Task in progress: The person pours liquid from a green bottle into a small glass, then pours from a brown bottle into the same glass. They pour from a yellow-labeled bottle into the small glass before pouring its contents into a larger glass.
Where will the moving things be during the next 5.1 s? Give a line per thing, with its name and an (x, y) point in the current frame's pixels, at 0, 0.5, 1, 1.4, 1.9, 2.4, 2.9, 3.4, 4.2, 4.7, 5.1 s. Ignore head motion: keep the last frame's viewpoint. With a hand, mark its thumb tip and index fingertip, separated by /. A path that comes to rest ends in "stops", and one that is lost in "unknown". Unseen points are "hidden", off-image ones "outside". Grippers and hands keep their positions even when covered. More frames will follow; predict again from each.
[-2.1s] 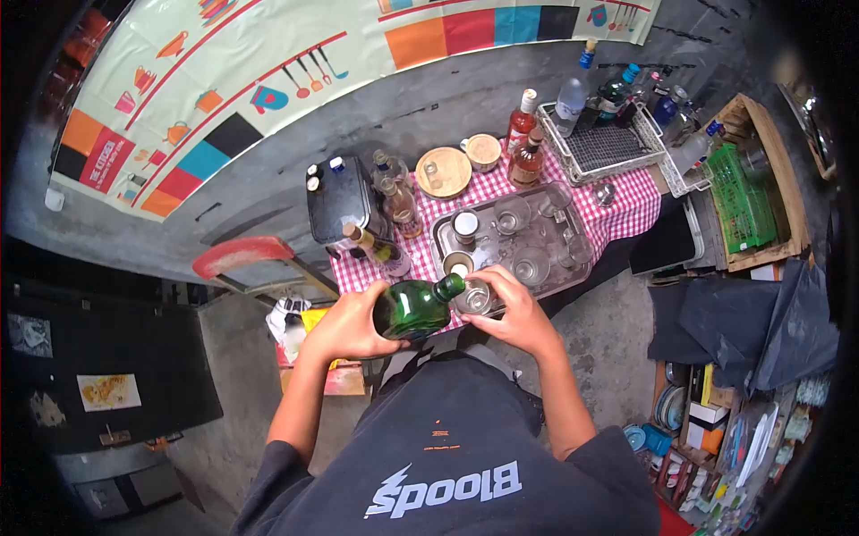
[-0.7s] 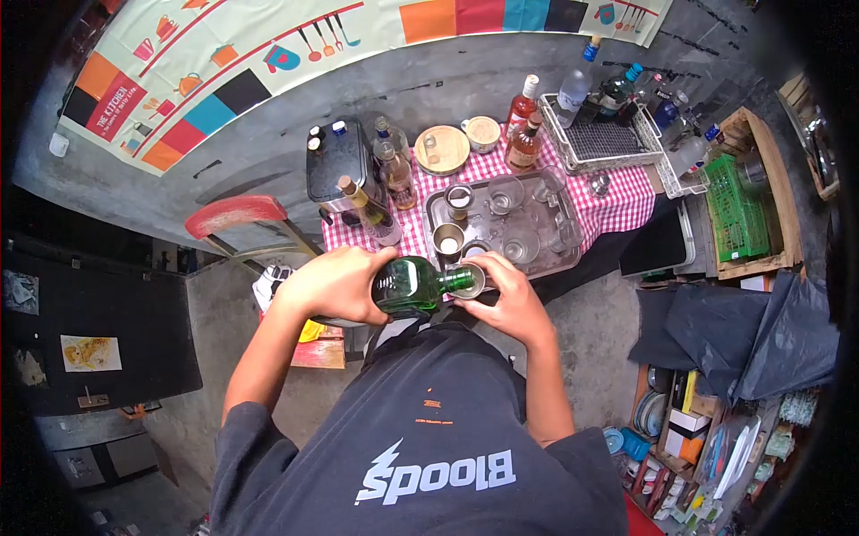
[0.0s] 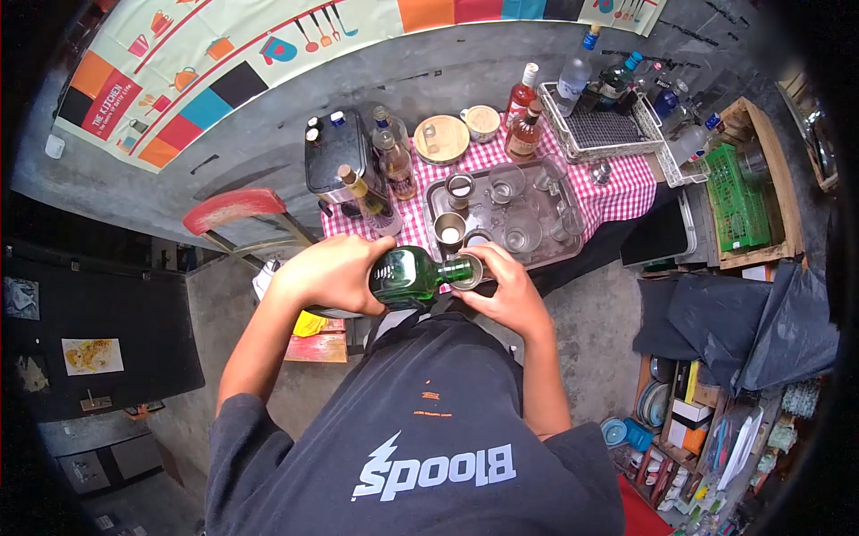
green glass bottle: (409, 276) (410, 282) (402, 277) (373, 259) (340, 252) (340, 241) (346, 237) stops
small clear shot glass: (466, 272) (467, 276) (467, 271) (463, 255) (434, 248) (429, 250) (432, 250) (449, 235) (455, 224) stops
left hand: (379, 308)/(387, 255) (378, 312)/(386, 258) (373, 309)/(379, 259) (372, 302)/(361, 262) (347, 283)/(340, 253) (345, 266)/(342, 239) (356, 258)/(349, 231) (350, 271)/(334, 242) (348, 349)/(343, 353) (348, 331)/(345, 331) (340, 320)/(336, 322)
right hand: (461, 291)/(465, 251) (458, 297)/(463, 256) (455, 292)/(462, 251) (450, 275)/(460, 238) (420, 260)/(431, 232) (415, 258)/(431, 236) (417, 255)/(435, 235) (438, 244)/(453, 221) (450, 236)/(453, 207) (449, 236)/(452, 207) (447, 229)/(455, 200)

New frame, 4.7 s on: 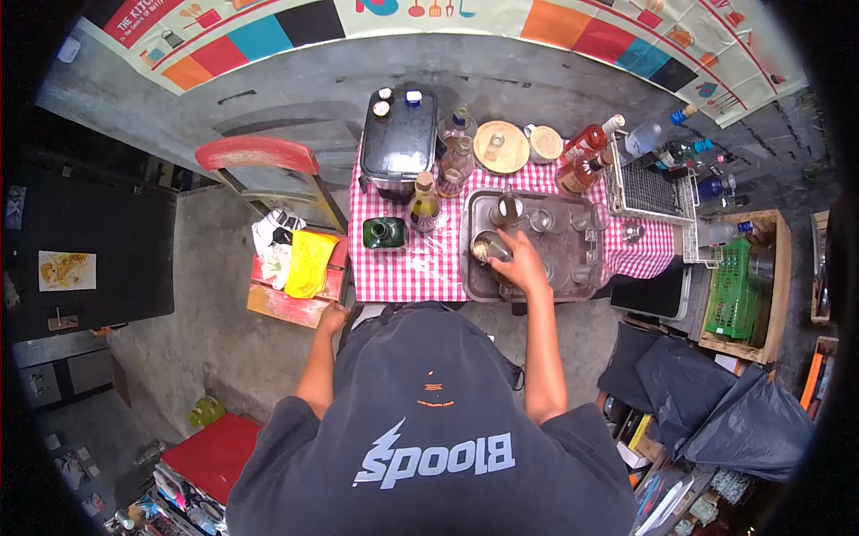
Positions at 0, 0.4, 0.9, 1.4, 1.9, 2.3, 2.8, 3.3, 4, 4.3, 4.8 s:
green glass bottle: (384, 233) (384, 233) (384, 233) (384, 234) (386, 235) (389, 239) (387, 253) (447, 284) (498, 308) (502, 312) (490, 316)
small clear shot glass: (498, 248) (502, 245) (464, 259) (431, 268) (418, 273) (427, 266) (464, 266) (510, 280) (540, 301) (538, 309) (521, 312)
left hand: (349, 310)/(344, 308) (343, 297)/(338, 297) (360, 260)/(356, 241) (380, 257)/(380, 212) (388, 255)/(385, 220) (391, 258)/(384, 228) (393, 278)/(381, 242) (430, 314)/(419, 270) (457, 333)/(455, 278) (454, 333)/(455, 276) (439, 333)/(447, 273)
right hand: (492, 260)/(502, 231) (493, 254)/(508, 226) (450, 263)/(468, 249) (417, 273)/(440, 254) (402, 279)/(427, 263) (412, 275)/(434, 254) (447, 278)/(468, 249) (495, 296)/(514, 259) (529, 320)/(549, 284) (526, 327)/(546, 290) (507, 331)/(526, 291)

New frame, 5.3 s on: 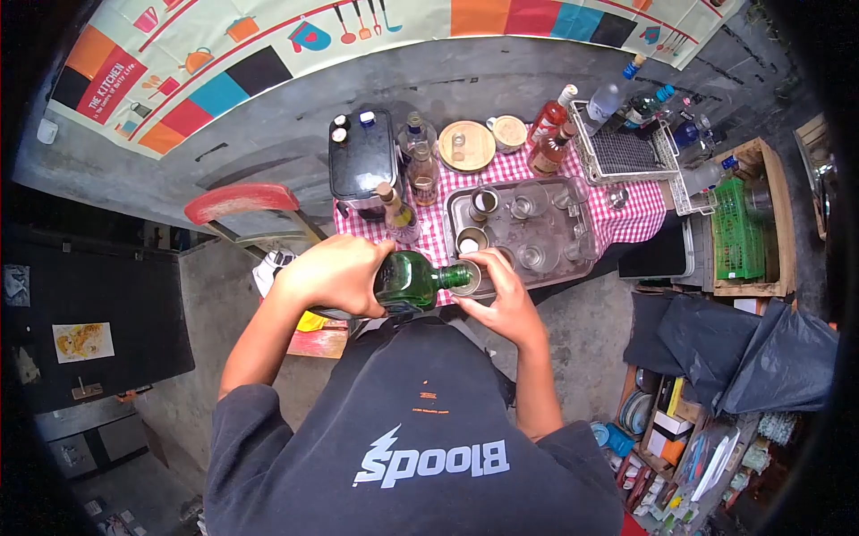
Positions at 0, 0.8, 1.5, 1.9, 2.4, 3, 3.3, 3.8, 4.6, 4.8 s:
green glass bottle: (409, 280) (355, 259) (330, 260) (320, 259) (314, 262) (313, 263) (318, 264) (347, 268) (392, 302) (392, 299)
small clear shot glass: (464, 277) (403, 258) (374, 264) (362, 265) (356, 268) (358, 269) (361, 268) (392, 259) (477, 280) (479, 279)
left hand: (377, 308)/(378, 262) (321, 281)/(326, 238) (295, 279)/(302, 239) (285, 277)/(290, 241) (278, 278)/(285, 243) (276, 275)/(286, 244) (282, 277)/(290, 244) (322, 294)/(324, 250) (398, 321)/(379, 297) (396, 315)/(378, 291)
right hand: (460, 300)/(466, 259) (399, 277)/(403, 238) (368, 281)/(375, 246) (356, 282)/(364, 247) (350, 285)/(359, 250) (350, 286)/(361, 250) (354, 286)/(364, 251) (381, 279)/(390, 241) (469, 297)/(474, 265) (472, 295)/(477, 266)

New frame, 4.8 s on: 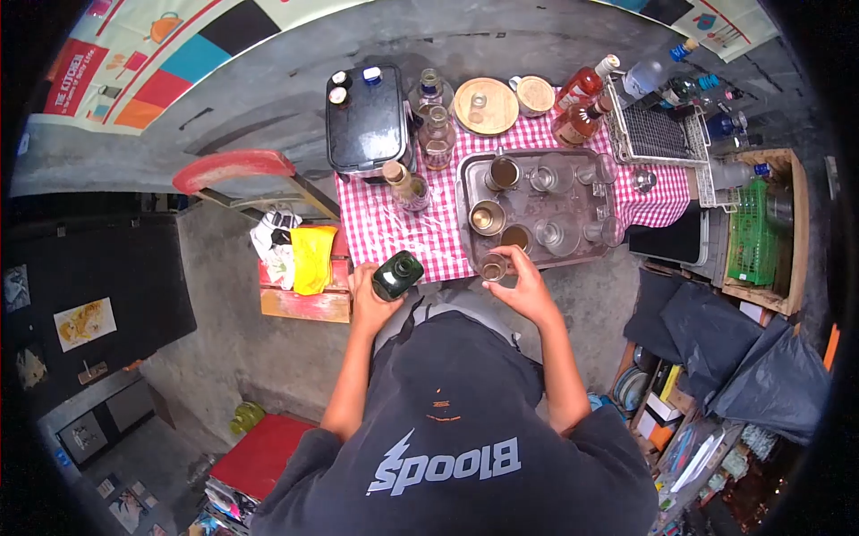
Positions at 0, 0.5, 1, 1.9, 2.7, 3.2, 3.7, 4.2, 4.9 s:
green glass bottle: (397, 276) (392, 247) (387, 232) (377, 229) (377, 229) (380, 228) (385, 233) (386, 234) (370, 271)
small clear shot glass: (495, 268) (488, 265) (478, 268) (497, 235) (507, 227) (470, 253) (454, 295) (440, 288) (482, 261)
left hand: (402, 295)/(382, 269) (388, 264)/(378, 235) (380, 248)/(376, 215) (346, 270)/(336, 255) (362, 269)/(350, 246) (367, 254)/(355, 212) (375, 252)/(368, 209) (377, 255)/(375, 221) (395, 303)/(355, 264)
right hand: (486, 285)/(494, 253) (474, 276)/(490, 246) (462, 272)/(486, 249) (486, 244)/(506, 220) (494, 232)/(510, 209) (455, 264)/(472, 239) (440, 300)/(460, 285) (426, 298)/(447, 279) (474, 283)/(478, 245)

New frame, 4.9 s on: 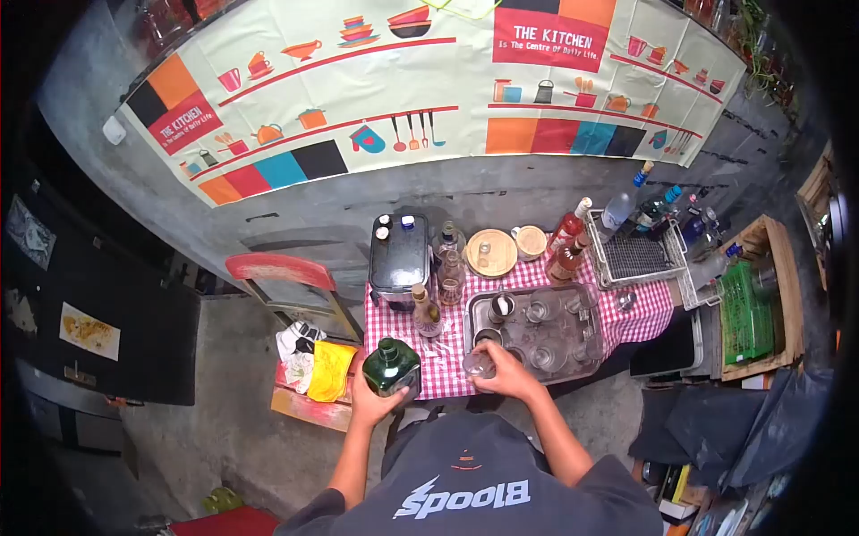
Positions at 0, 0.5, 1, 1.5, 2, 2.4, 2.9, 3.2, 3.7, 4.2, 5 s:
green glass bottle: (391, 367) (486, 373) (516, 386) (509, 389) (510, 388) (512, 387) (512, 387) (504, 384) (455, 366) (401, 360) (408, 345)
small clear shot glass: (479, 364) (561, 354) (570, 376) (557, 379) (554, 378) (553, 376) (552, 377) (545, 374) (518, 359) (480, 356) (487, 349)
left hand: (408, 390)/(381, 357) (488, 409)/(476, 352) (506, 422)/(512, 366) (489, 420)/(502, 369) (488, 416)/(502, 366) (490, 413)/(502, 364) (490, 414)/(500, 365) (483, 412)/(490, 363) (444, 394)/(445, 352) (389, 376)/(391, 344) (395, 355)/(398, 329)
right hand: (472, 380)/(476, 353) (550, 374)/(554, 333) (563, 399)/(569, 358) (556, 400)/(557, 365) (556, 396)/(556, 361) (556, 393)/(556, 360) (553, 393)/(553, 361) (545, 391)/(543, 359) (512, 376)/(516, 343) (469, 363)/(482, 340) (478, 357)/(495, 340)

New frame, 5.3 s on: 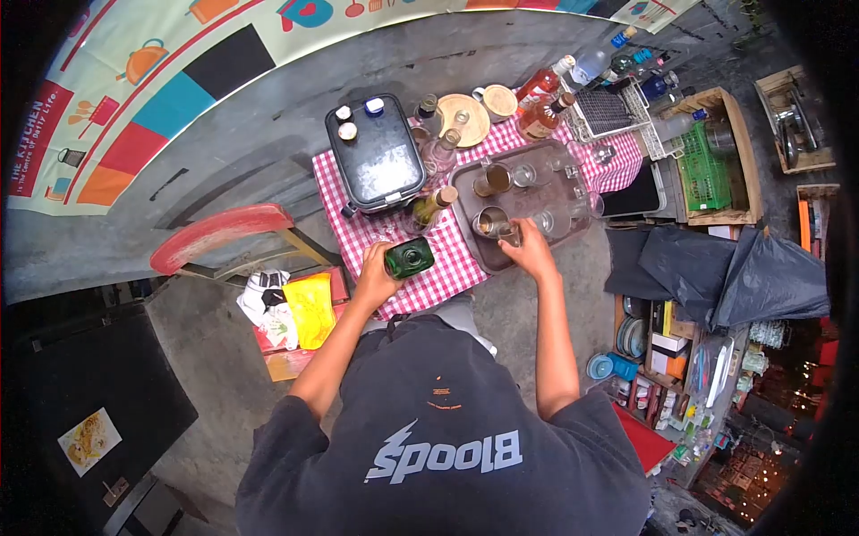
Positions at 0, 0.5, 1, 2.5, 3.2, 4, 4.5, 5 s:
green glass bottle: (409, 257) (407, 261) (407, 261) (407, 261) (409, 258) (391, 239) (390, 236) (386, 233)
small clear shot glass: (509, 232) (507, 229) (508, 223) (447, 254) stops
left hand: (404, 275)/(396, 245) (364, 290)/(343, 260) (354, 343)/(350, 345) (409, 285)/(387, 243) (405, 277)/(401, 243) (390, 256)/(380, 223) (393, 252)/(381, 221) (392, 256)/(357, 223)
right hand: (502, 243)/(513, 222) (501, 241)/(511, 211) (505, 233)/(508, 197) (450, 264)/(445, 240) (447, 271)/(461, 240) (471, 316)/(478, 306) (480, 296)/(483, 279) (482, 251)/(479, 235)

